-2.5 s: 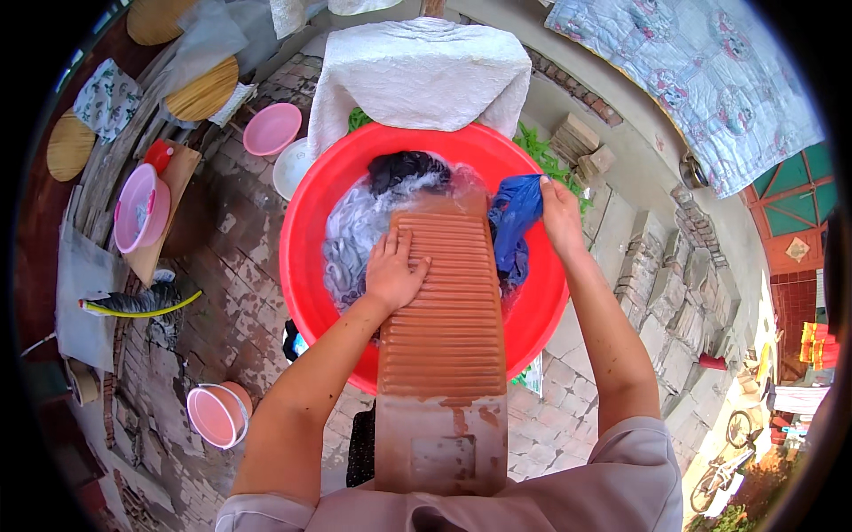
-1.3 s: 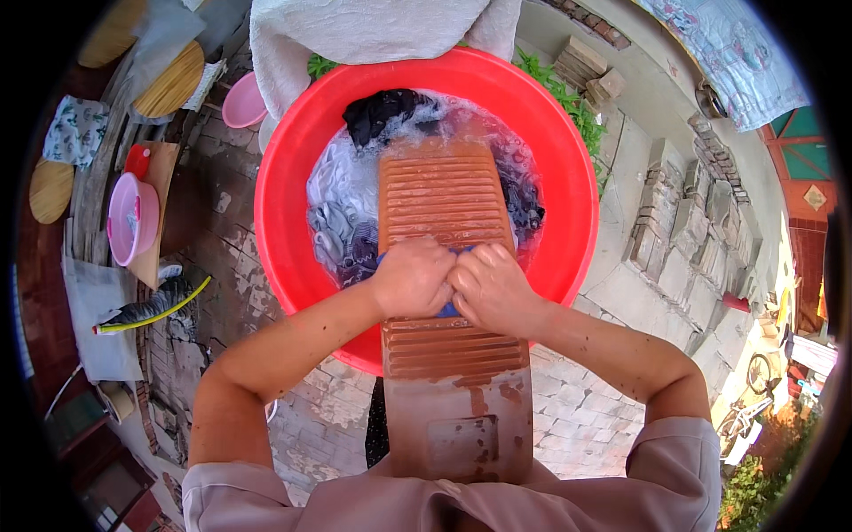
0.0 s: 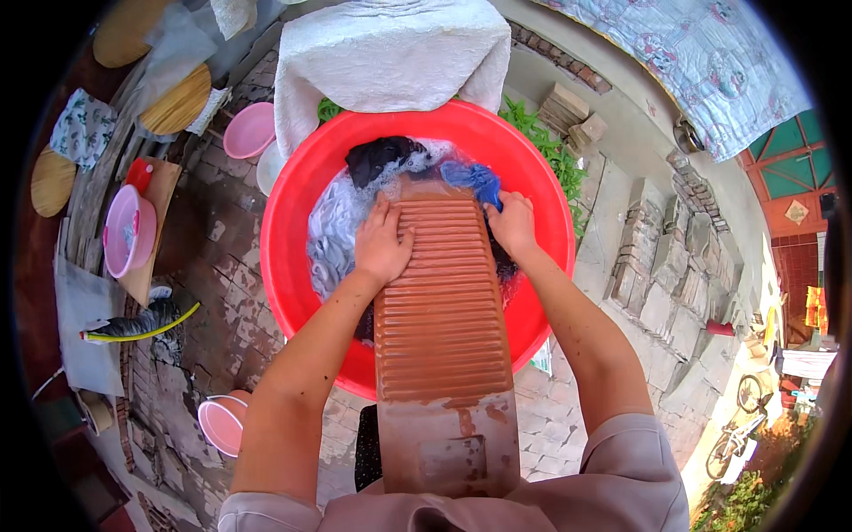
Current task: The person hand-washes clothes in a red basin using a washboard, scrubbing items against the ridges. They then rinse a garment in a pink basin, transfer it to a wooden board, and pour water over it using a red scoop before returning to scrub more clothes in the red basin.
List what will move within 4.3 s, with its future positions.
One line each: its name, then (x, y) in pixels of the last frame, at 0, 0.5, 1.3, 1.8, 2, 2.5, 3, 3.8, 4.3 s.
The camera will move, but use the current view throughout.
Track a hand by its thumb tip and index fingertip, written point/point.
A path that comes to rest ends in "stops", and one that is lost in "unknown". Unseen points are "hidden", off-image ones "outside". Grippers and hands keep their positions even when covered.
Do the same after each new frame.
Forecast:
blue cloth: (473, 181) (424, 275) (477, 187) (473, 165) (439, 208) (452, 224) (459, 236) (449, 242) (466, 269)
brown ridged washboard: (442, 332) (442, 332) (442, 332) (442, 332) (442, 332) (442, 332) (442, 332) (442, 332) (435, 364)
left hand: (413, 224)/(398, 201) (427, 211)/(421, 204) (430, 224)/(414, 199) (430, 166)/(434, 162) (405, 176)/(437, 175) (431, 213)/(440, 217) (457, 263)/(434, 228) (446, 264)/(419, 227) (400, 302)/(401, 300)
right hand: (484, 209)/(492, 204) (439, 222)/(450, 209) (494, 201)/(502, 199) (503, 134)/(502, 131) (452, 199)/(460, 185) (441, 188)/(436, 194) (458, 229)/(462, 215) (457, 231)/(474, 216) (502, 272)/(498, 268)

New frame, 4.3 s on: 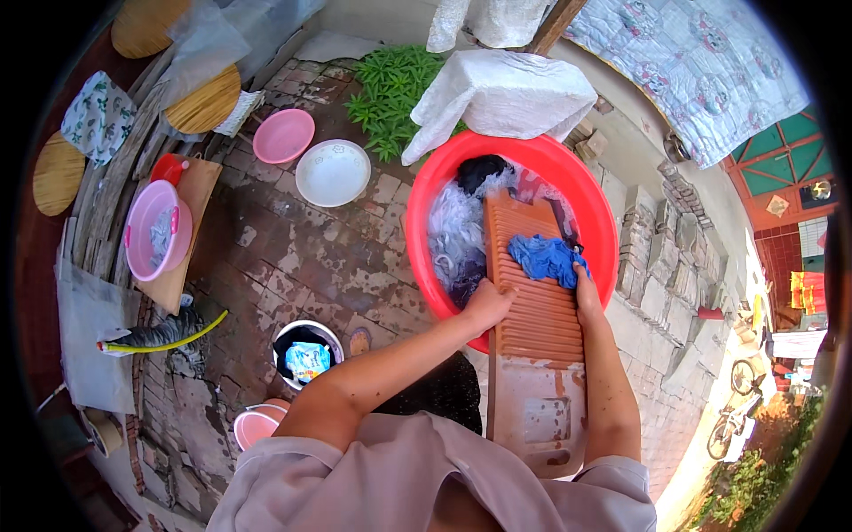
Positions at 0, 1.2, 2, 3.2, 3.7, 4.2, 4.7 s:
blue cloth: (546, 259) (530, 224) (513, 218) (412, 181) (149, 199) (164, 222) (164, 222)
light grey garment: (455, 223) (455, 223) (455, 223) (455, 223) (455, 223) (455, 223) (552, 273)
brown ridged washboard: (537, 330) (488, 290) (494, 268) (480, 270) (502, 276) (484, 288) (484, 288)
left hand: (509, 284)/(501, 286) (490, 214)/(473, 211) (532, 200)/(539, 214) (396, 139)/(401, 143) (129, 196)/(138, 199) (346, 147)/(354, 148) (468, 203)/(474, 186)
right hand: (575, 259)/(566, 258) (557, 215)/(558, 215) (540, 211)/(546, 210) (528, 232)/(529, 231) (541, 282)/(543, 280) (564, 297)/(567, 297) (527, 285)/(525, 295)

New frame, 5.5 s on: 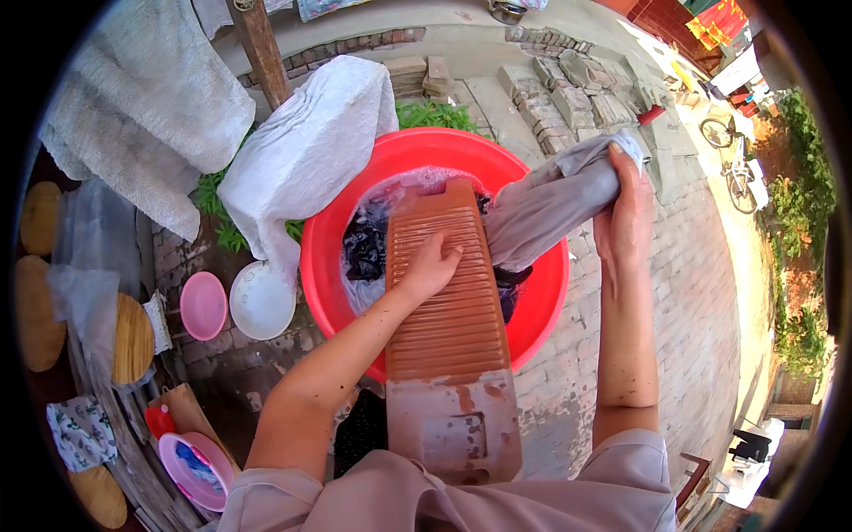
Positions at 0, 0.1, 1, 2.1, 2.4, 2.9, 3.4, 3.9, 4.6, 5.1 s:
light grey garment: (556, 199) (578, 167) (438, 249) (437, 239) (450, 270) (458, 238) (502, 185) (437, 204) (453, 219) (452, 207)
left hand: (458, 246)/(446, 231) (466, 248)/(453, 232) (433, 222)/(423, 220) (438, 203)/(432, 205) (446, 249)/(445, 241) (381, 251)/(376, 250) (344, 222)/(340, 206) (393, 205)/(378, 196) (419, 205)/(407, 196) (404, 201)/(401, 186)
right hand: (620, 145)/(604, 137) (684, 103)/(663, 87) (444, 246)/(454, 229) (449, 211)/(454, 201) (456, 240)/(453, 238) (547, 199)/(527, 199) (632, 170)/(621, 167) (470, 212)/(482, 210) (483, 223)/(492, 222) (491, 212)/(498, 214)

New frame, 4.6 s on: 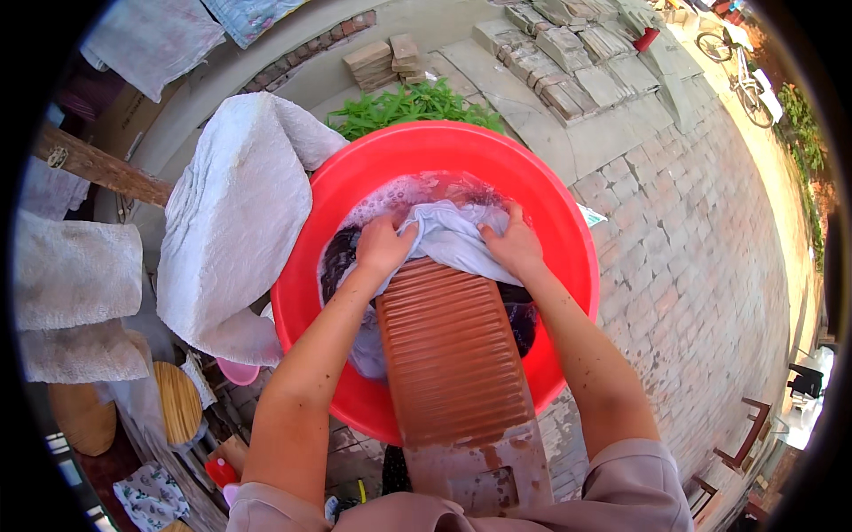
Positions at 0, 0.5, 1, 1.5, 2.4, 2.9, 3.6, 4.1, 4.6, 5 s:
light grey garment: (446, 237) (437, 226) (414, 270) (394, 302) (450, 235) (451, 370) (449, 265) (450, 264) (461, 277) (466, 214)
left hand: (406, 222)/(390, 213) (384, 225)/(378, 207) (326, 280)/(317, 277) (336, 237)/(338, 221) (429, 249)/(405, 224) (450, 341)/(444, 334) (420, 216)/(418, 219) (442, 214)/(436, 220) (417, 215)/(418, 235) (443, 220)/(428, 201)
right hand: (488, 225)/(501, 218) (494, 211)/(505, 209) (533, 215)/(542, 210) (455, 317)/(464, 274) (465, 223)/(489, 207) (474, 371)/(455, 324) (431, 257)/(438, 220) (457, 208)/(462, 215) (496, 222)/(500, 229) (480, 215)/(489, 204)

